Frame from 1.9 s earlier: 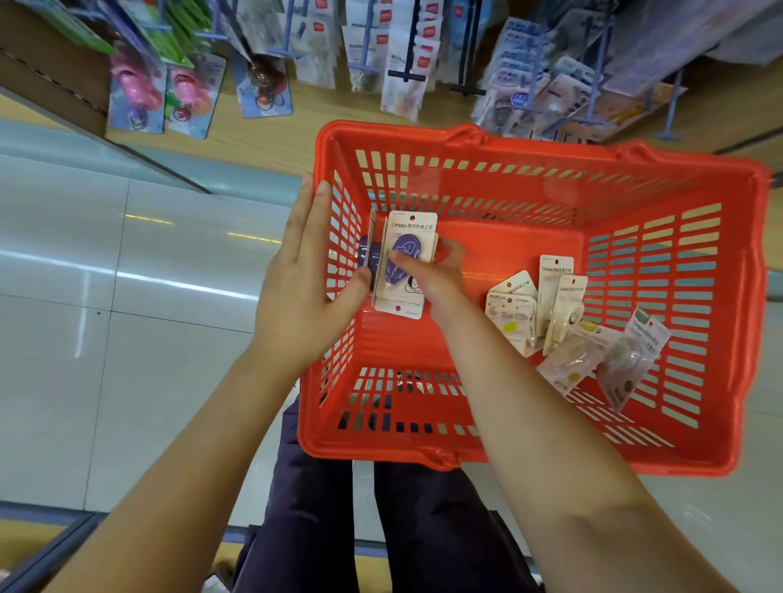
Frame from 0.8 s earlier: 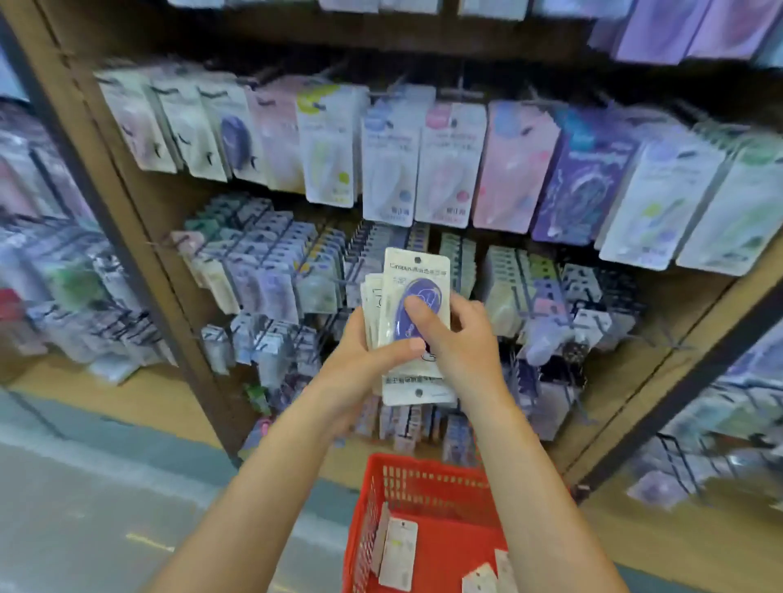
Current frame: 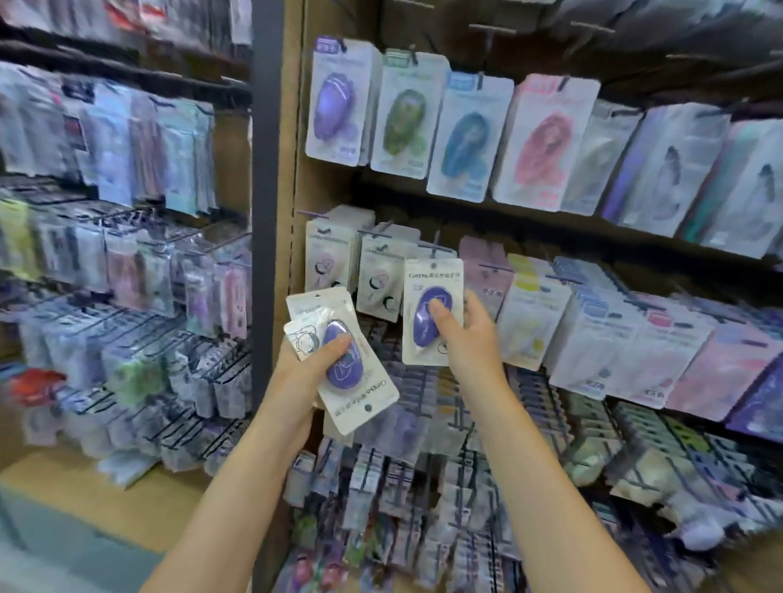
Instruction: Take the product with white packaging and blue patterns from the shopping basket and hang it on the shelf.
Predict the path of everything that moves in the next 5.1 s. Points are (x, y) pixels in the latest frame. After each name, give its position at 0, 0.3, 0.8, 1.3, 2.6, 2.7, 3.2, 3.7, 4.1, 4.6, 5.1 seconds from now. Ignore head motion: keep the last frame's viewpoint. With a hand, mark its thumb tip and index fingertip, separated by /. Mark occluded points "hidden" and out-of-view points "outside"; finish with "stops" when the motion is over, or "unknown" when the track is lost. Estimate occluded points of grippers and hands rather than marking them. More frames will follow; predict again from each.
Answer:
white card pack with blue correction tape: (432, 312) (426, 299) (419, 284) (419, 284) hidden hidden hidden hidden hidden hidden hidden
white card pack with blue correction tape: (344, 367) (352, 357) (365, 334) (431, 329) (412, 289) (414, 284) hidden hidden hidden hidden hidden
white card pack with blue correction tape: (322, 311) (333, 300) (346, 315) (360, 332) (342, 330) (351, 341) (421, 314) (419, 304) (418, 284) (418, 271) (418, 271)
white card pack with white correction tape: hidden hidden hidden hidden (318, 317) (330, 321) (359, 343) (355, 339) (357, 331) (373, 292) (375, 291)
left hand: (348, 340)/(333, 323) (357, 329)/(347, 313) (376, 309)/(358, 304) (386, 327)/(380, 312) (356, 323)/(340, 307) (368, 340)/(347, 313) (366, 326)/(355, 313) (355, 324)/(350, 312) (359, 323)/(353, 310) (374, 287)/(372, 275) (375, 275)/(376, 273)
right hand: (432, 302)/(435, 290) (427, 288)/(440, 281) (370, 354)/(386, 359) (446, 320)/(454, 312) (419, 292)/(434, 290) (394, 314)/(402, 312) (434, 306)/(433, 303) (435, 287)/(439, 290) (430, 288)/(436, 281) (385, 284)/(385, 288) (388, 273)/(385, 287)

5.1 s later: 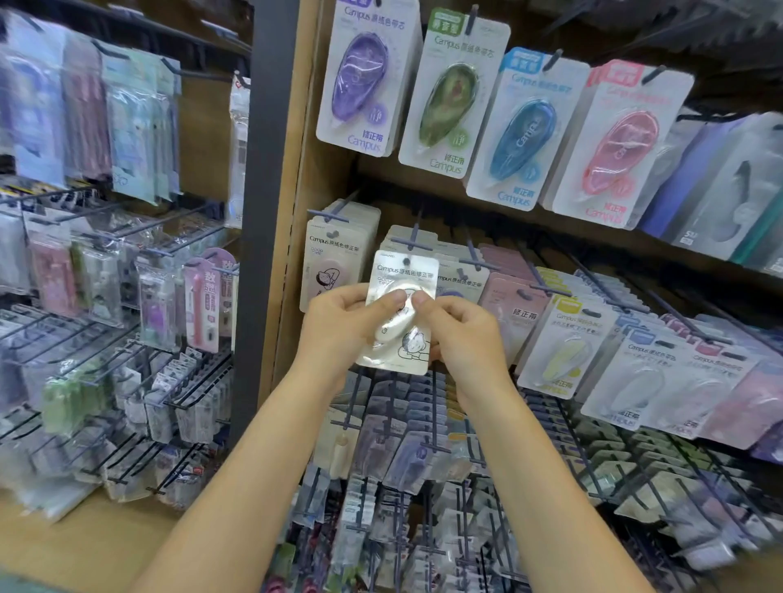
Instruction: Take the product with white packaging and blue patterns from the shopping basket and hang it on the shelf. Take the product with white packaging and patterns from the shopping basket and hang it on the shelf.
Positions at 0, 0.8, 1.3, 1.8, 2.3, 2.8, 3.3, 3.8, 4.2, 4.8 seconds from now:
white card pack with white correction tape: (399, 312) (397, 289) stops
left hand: (401, 293)/(398, 289) (400, 341)/(387, 314) outside outside outside outside outside outside outside outside
right hand: (417, 291)/(410, 307) (449, 347)/(447, 321) outside outside outside outside outside outside outside outside

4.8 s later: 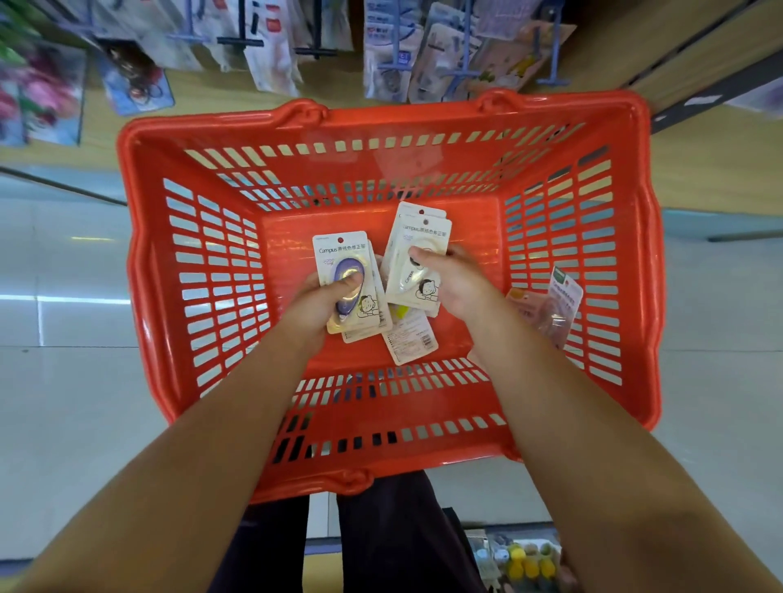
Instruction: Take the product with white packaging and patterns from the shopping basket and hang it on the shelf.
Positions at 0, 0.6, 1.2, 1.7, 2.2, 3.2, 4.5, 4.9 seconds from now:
white card pack with blue correction tape: (369, 320) (157, 425) hidden hidden hidden hidden hidden hidden
white card pack with white correction tape: (418, 263) (390, 286) hidden hidden hidden hidden hidden hidden
white card pack with white correction tape: (401, 242) (265, 199) hidden hidden hidden hidden hidden hidden
left hand: (364, 278)/(356, 271) (227, 214)/(258, 116) unknown
right hand: (404, 257)/(416, 253) (337, 243)/(367, 138) unknown

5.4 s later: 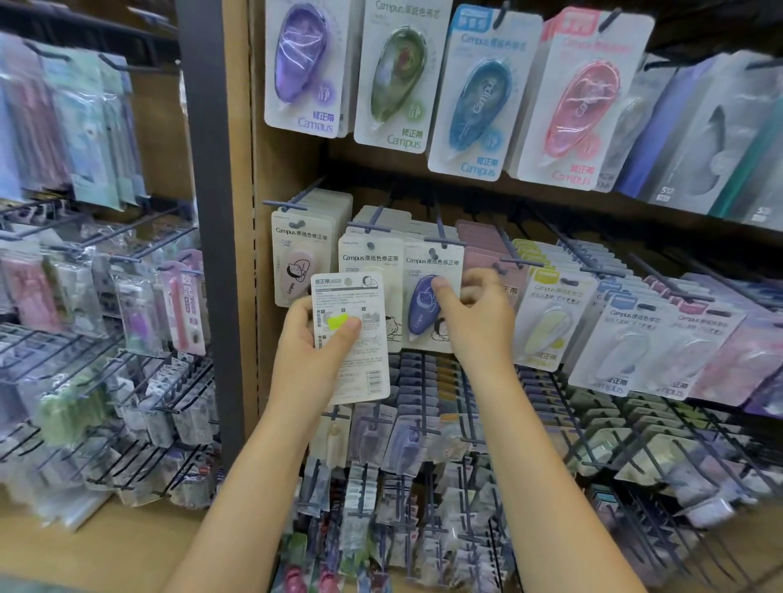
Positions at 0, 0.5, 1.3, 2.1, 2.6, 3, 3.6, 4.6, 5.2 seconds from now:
white card pack with blue correction tape: (431, 296) (439, 263) (439, 263) hidden hidden hidden hidden hidden hidden
white card pack with blue correction tape: (350, 337) (421, 346) (420, 329) (423, 288) (428, 282) stops
left hand: (354, 318)/(342, 301) (391, 339)/(384, 300) (392, 316)/(404, 310) (392, 294)/(386, 247) (434, 404)/(420, 386) outside outside outside outside
right hand: (437, 274)/(453, 277) (437, 333)/(425, 327) (425, 322)/(434, 298) (424, 282)/(439, 251) (490, 407)/(481, 397) outside outside outside outside

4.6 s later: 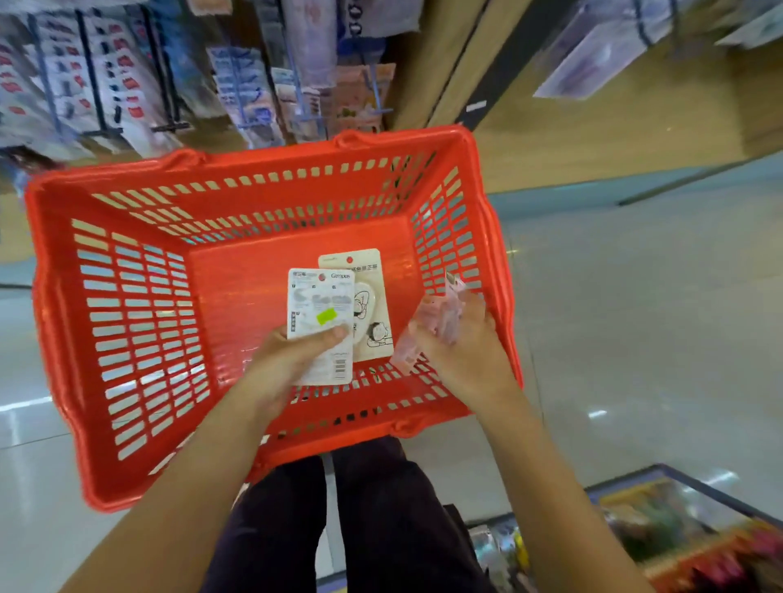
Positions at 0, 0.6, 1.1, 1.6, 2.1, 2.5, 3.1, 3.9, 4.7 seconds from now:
white card pack with white correction tape: (362, 304) (288, 290) (269, 291) (269, 302) (230, 328) hidden hidden hidden hidden
white pack with yellow-green price sticker: (321, 325) (248, 316) (232, 311) (228, 317) (151, 342) hidden hidden hidden hidden
green correction tape pack: (449, 312) (362, 257) (368, 261) (351, 283) (350, 291) hidden hidden hidden hidden
yellow correction tape pack: (416, 336) (416, 336) (416, 336) (328, 315) (259, 370) hidden hidden hidden hidden
left hand: (349, 339)/(346, 326) (277, 318)/(273, 306) (259, 313)/(254, 297) (259, 315)/(254, 304) (193, 348)/(199, 313) unknown
right hand: (410, 324)/(448, 290) (354, 282)/(397, 268) (359, 258)/(366, 258) (342, 283)/(348, 277) (337, 290)/(325, 272) unknown

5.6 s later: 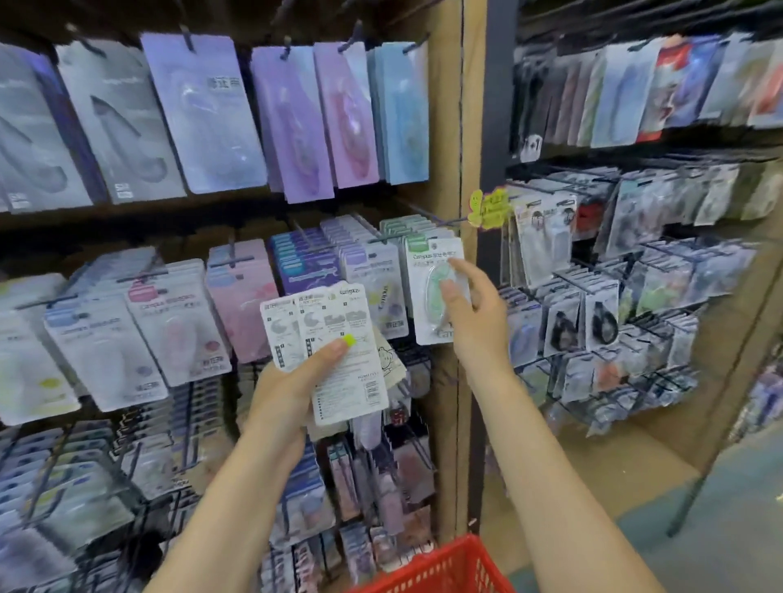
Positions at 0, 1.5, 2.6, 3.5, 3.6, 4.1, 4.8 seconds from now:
white card pack with white correction tape: (387, 362) (395, 365) hidden (112, 473) (62, 490) outside outside
white pack with yellow-green price sticker: (288, 337) (297, 350) (269, 419) (19, 518) outside outside outside
green correction tape pack: (438, 289) (425, 269) (425, 269) (425, 269) (425, 269) hidden hidden
yellow correction tape pack: (341, 353) (351, 362) (326, 405) (190, 416) (133, 413) outside outside
left hand: (348, 346)/(338, 329) (354, 358)/(347, 341) (319, 413)/(300, 387) (65, 498)/(66, 469) (1, 521)/(10, 494) outside outside
right hand: (449, 278)/(448, 256) (390, 332)/(394, 336) (354, 409)/(334, 393) (196, 417)/(216, 397) (139, 412)/(163, 393) outside/(13, 343) outside

